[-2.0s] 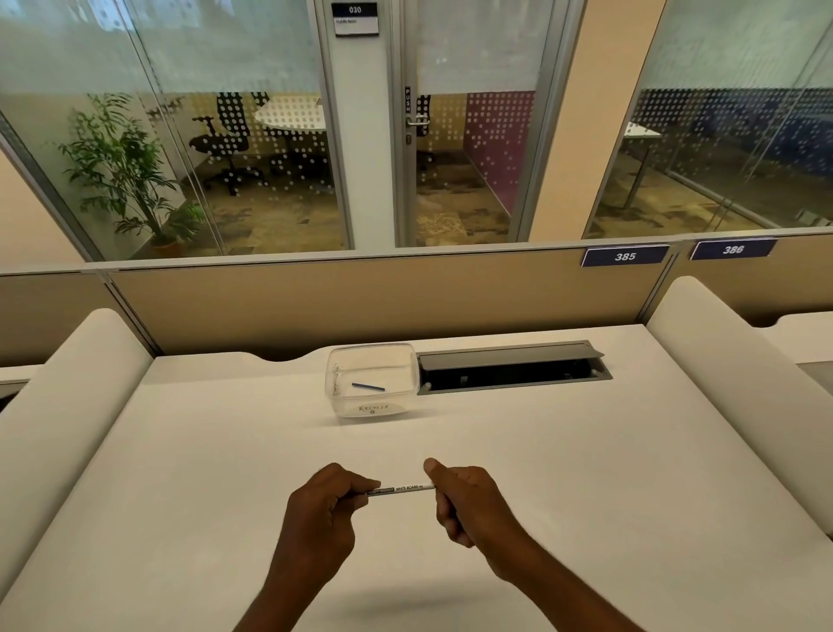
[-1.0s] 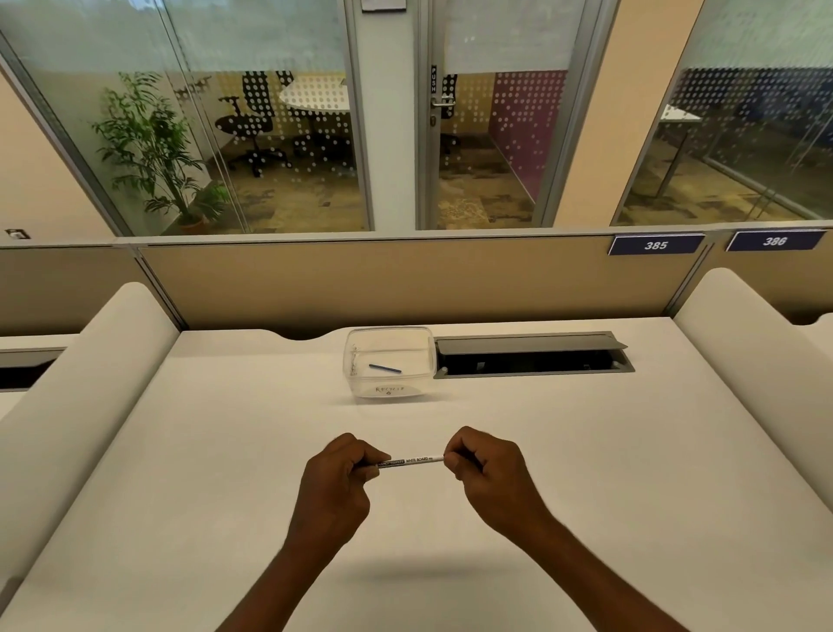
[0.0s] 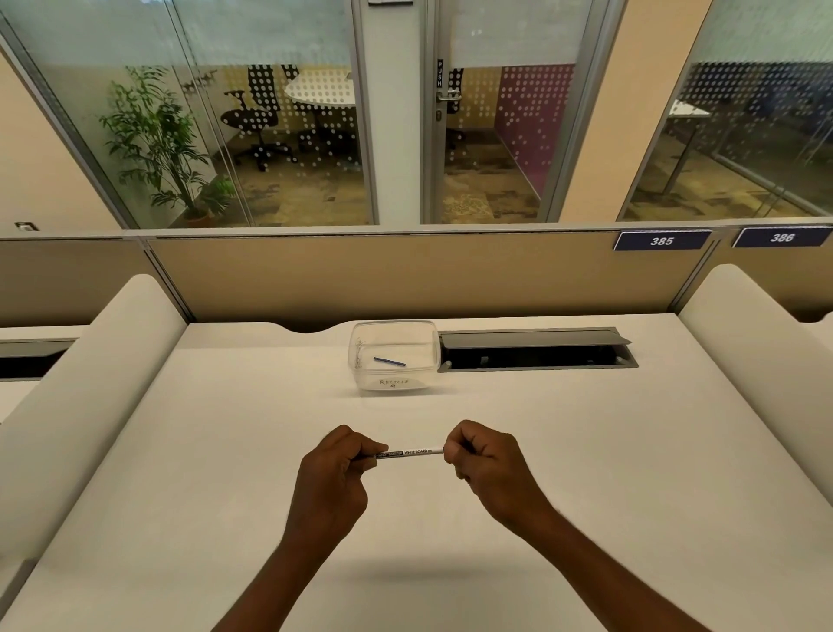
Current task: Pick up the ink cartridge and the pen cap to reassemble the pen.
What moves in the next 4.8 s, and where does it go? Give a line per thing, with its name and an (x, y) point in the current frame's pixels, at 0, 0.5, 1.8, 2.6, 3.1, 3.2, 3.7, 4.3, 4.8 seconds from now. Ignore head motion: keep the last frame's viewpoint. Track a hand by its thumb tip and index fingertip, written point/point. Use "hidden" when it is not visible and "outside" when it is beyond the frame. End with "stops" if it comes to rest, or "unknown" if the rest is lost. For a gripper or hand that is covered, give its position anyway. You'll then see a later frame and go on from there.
black and white pen: (414, 452) (416, 454) (413, 447) (415, 448) (413, 441) (413, 442) (414, 427) (412, 402) (409, 388)
left hand: (355, 465)/(380, 453) (353, 465)/(380, 451) (350, 459)/(377, 446) (352, 459)/(380, 447) (347, 455)/(378, 441) (349, 455)/(379, 442) (357, 438)/(379, 430) (357, 415)/(377, 403) (354, 407)/(372, 393)
right hand: (452, 450)/(454, 465) (449, 440)/(461, 471) (454, 438)/(450, 454) (456, 447)/(454, 451) (455, 441)/(451, 444) (457, 437)/(454, 447) (457, 422)/(451, 431) (446, 391)/(445, 412) (450, 387)/(444, 387)

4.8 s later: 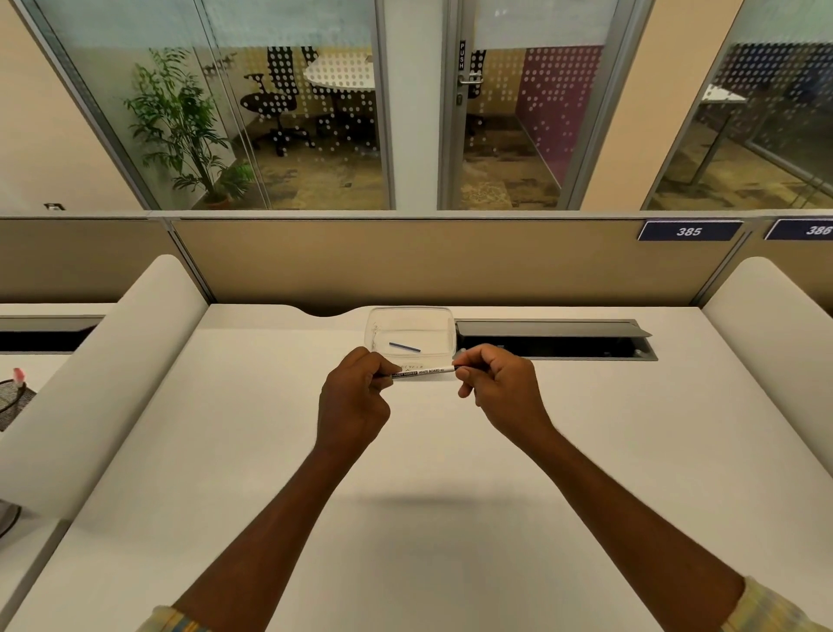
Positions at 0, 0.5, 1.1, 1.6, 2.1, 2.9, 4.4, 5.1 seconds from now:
black and white pen: (426, 371) (426, 372) (430, 372) (432, 373) (438, 389) (436, 392) (438, 400) (447, 405)
left hand: (371, 388)/(389, 375) (372, 386)/(391, 375) (377, 388)/(392, 377) (380, 387)/(395, 378) (378, 395)/(401, 385) (376, 396)/(400, 387) (398, 402)/(414, 394) (407, 404)/(412, 398)
right hand: (467, 372)/(460, 372) (466, 369)/(461, 370) (475, 370)/(469, 374) (478, 372)/(474, 382) (476, 394)/(470, 403) (476, 391)/(466, 404) (465, 402)/(463, 400) (482, 411)/(475, 408)

